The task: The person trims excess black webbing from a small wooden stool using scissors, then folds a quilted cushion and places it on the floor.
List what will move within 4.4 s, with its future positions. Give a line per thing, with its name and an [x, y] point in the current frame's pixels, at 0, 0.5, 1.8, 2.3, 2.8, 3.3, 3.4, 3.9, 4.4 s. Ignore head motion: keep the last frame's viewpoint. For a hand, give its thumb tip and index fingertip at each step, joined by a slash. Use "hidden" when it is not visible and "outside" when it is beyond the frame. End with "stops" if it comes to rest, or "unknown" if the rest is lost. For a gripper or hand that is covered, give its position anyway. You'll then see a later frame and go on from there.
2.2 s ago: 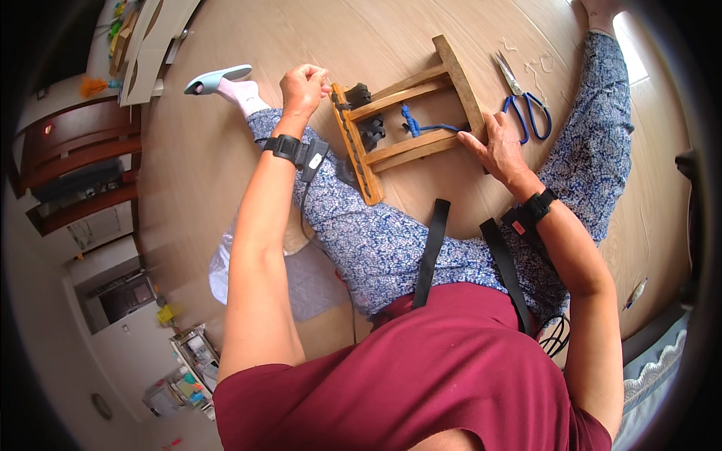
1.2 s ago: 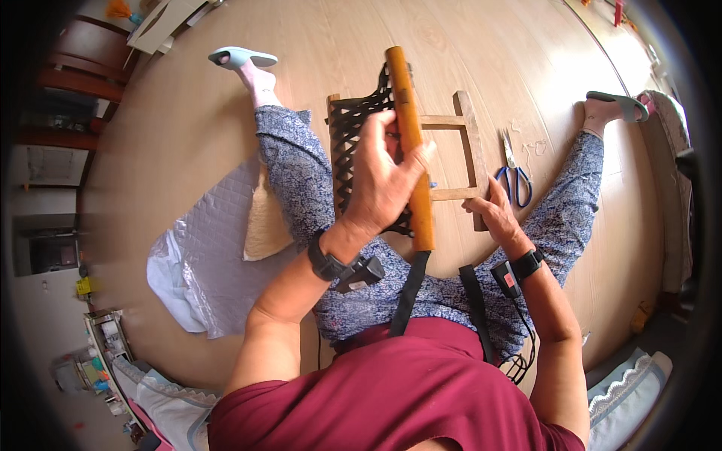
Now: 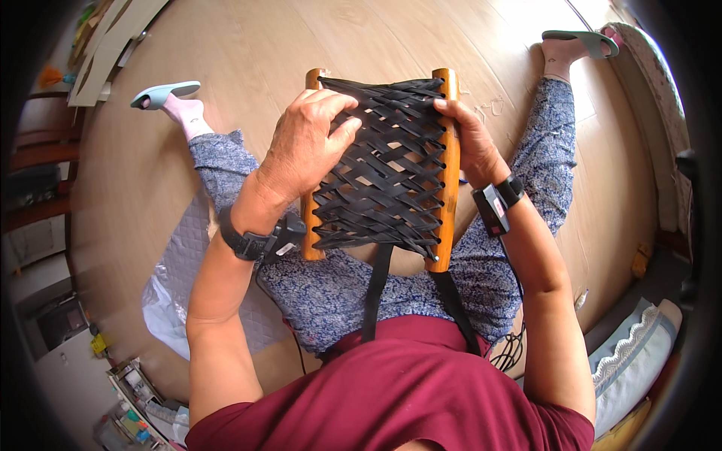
wooden folding stool with black webbing: [381, 167] [351, 177] [376, 177] [376, 159] [379, 167] [378, 184] [376, 191] [374, 200] [377, 200]
left hand: [355, 121]/[352, 101] [311, 144]/[309, 86] [374, 193]/[372, 183] [378, 177]/[377, 180] [377, 195]/[369, 198] [372, 158]/[364, 132] [372, 163]/[364, 143] [373, 165]/[365, 159] [369, 164]/[365, 157]
right hand: [438, 99]/[421, 102] [411, 159]/[378, 130] [401, 192]/[384, 164] [403, 180]/[385, 152] [399, 177]/[386, 150] [420, 175]/[392, 141] [440, 171]/[395, 146] [395, 151]/[386, 147] [400, 155]/[378, 136]

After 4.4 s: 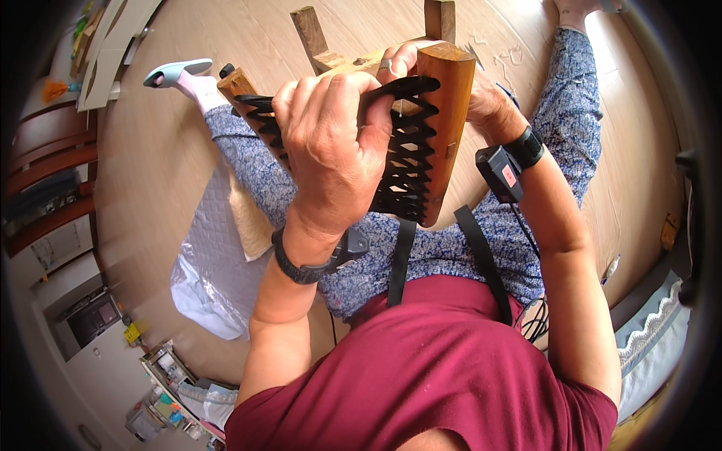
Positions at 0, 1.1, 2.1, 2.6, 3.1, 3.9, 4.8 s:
wooden folding stool with black webbing: [393, 135] [390, 134] [378, 120] [354, 160] [365, 213] [326, 114] [312, 47]
left hand: [381, 99]/[374, 90] [380, 106]/[371, 96] [374, 104]/[364, 88] [282, 214]/[198, 192] [290, 220]/[298, 210] [279, 125]/[292, 107] [268, 66]/[289, 75]
right hand: [413, 92]/[389, 75] [419, 45]/[412, 41] [505, 69]/[470, 48] [421, 235]/[420, 212] [443, 266]/[443, 239] [378, 53]/[384, 80] [441, 53]/[447, 50]

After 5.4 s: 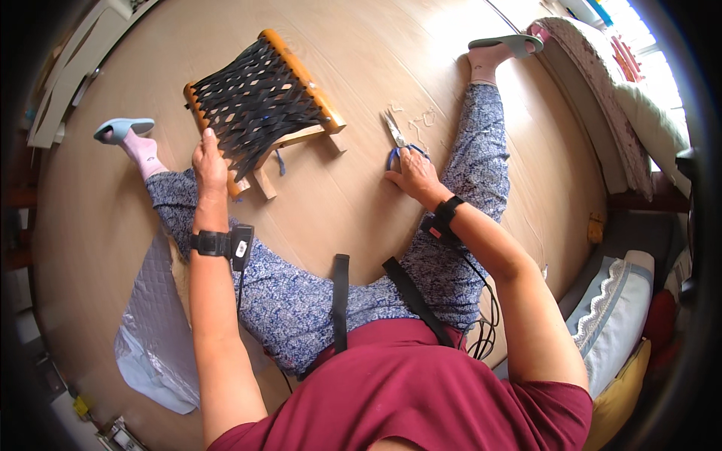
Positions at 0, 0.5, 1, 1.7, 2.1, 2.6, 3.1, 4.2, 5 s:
blue-handled scissors: [400, 143] [439, 92] [446, 106] stops
beige square cloth pad: [180, 276] [180, 276] [180, 276] [180, 276] [180, 276] [207, 263] [180, 283] [217, 327] [217, 326]
left hand: [205, 127]/[222, 133] [202, 131]/[216, 139] [215, 119]/[226, 130] [225, 363]/[225, 361] [207, 291]/[187, 289] [204, 310]/[212, 310] [168, 304]/[167, 300] [225, 368]/[226, 365] [224, 370]/[225, 366]
right hand: [390, 174]/[403, 156] [417, 123]/[425, 104] [386, 234]/[385, 227] [351, 224]/[356, 220] [356, 245]/[355, 239] [254, 270]/[229, 273] [213, 238]/[213, 238] [280, 317]/[280, 310] [269, 311]/[268, 303]

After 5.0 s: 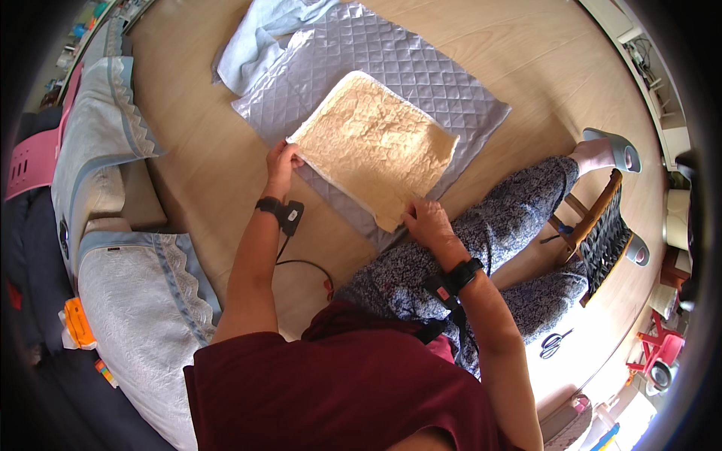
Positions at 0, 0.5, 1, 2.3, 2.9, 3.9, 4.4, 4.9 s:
beige square cloth pad: [372, 147] [373, 147] [370, 148] [369, 151] [389, 115] [385, 139] stops
left hand: [295, 144]/[298, 145] [294, 144]/[297, 142] [293, 139]/[294, 138] [296, 153]/[300, 147] [338, 177]/[341, 187] [367, 212]/[365, 219] [372, 217]/[369, 224] [372, 218]/[369, 225]
right hand: [404, 216]/[409, 212] [402, 221]/[406, 208] [403, 227]/[404, 211] [442, 153]/[446, 161] [457, 147]/[458, 150] [433, 160]/[433, 168] [434, 163]/[435, 171] [440, 157]/[441, 164]

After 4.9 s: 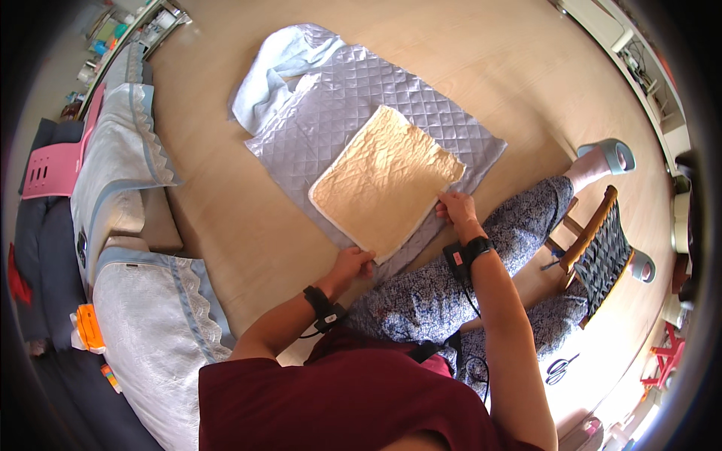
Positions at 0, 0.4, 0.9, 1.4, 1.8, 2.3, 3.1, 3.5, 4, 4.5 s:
beige square cloth pad: [386, 183] [386, 183] [386, 183] [387, 183] [390, 184] [392, 183] [410, 185] [410, 185] [408, 185] [413, 180]
left hand: [374, 252]/[371, 259] [375, 252]/[372, 260] [375, 252]/[372, 259] [376, 253]/[373, 261] [380, 255]/[377, 263] [374, 241]/[375, 250] [261, 145]/[263, 140] [328, 184]/[329, 184] [252, 129]/[248, 127] [336, 218]/[332, 204]
right hand: [439, 192]/[440, 200] [441, 191]/[442, 198] [442, 192]/[444, 198] [443, 195]/[445, 200] [446, 196]/[446, 200] [447, 189]/[449, 196] [457, 192]/[455, 198] [455, 191]/[454, 198] [452, 191]/[451, 198] [465, 173]/[461, 176]

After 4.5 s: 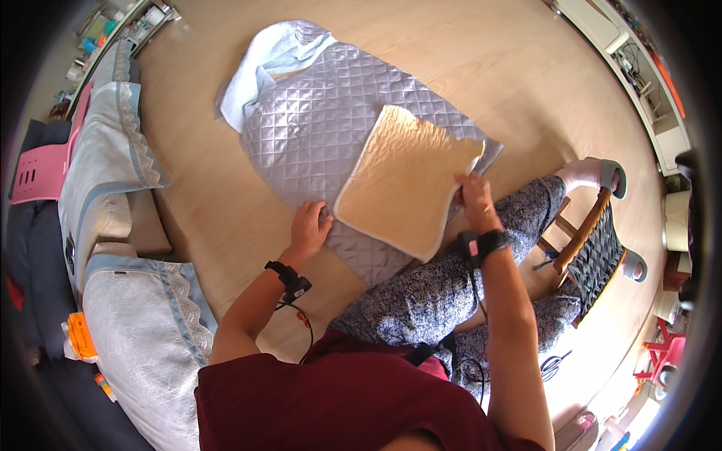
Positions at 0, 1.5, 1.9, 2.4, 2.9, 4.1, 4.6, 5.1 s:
beige square cloth pad: [406, 180] [586, 130] stops
lavender quilted fabric: [355, 147] [356, 127] [453, 107] [495, 52] [528, 69] [565, 222] [561, 220] [554, 215]
left hand: [328, 219]/[324, 205] [374, 182]/[370, 182] [333, 103]/[326, 87] outside outside [515, 212]/[532, 215] [514, 211]/[534, 211] [510, 223]/[529, 220]
right hand: [459, 174]/[455, 177] [412, 209]/[410, 187] [537, 43]/[523, 30] unknown

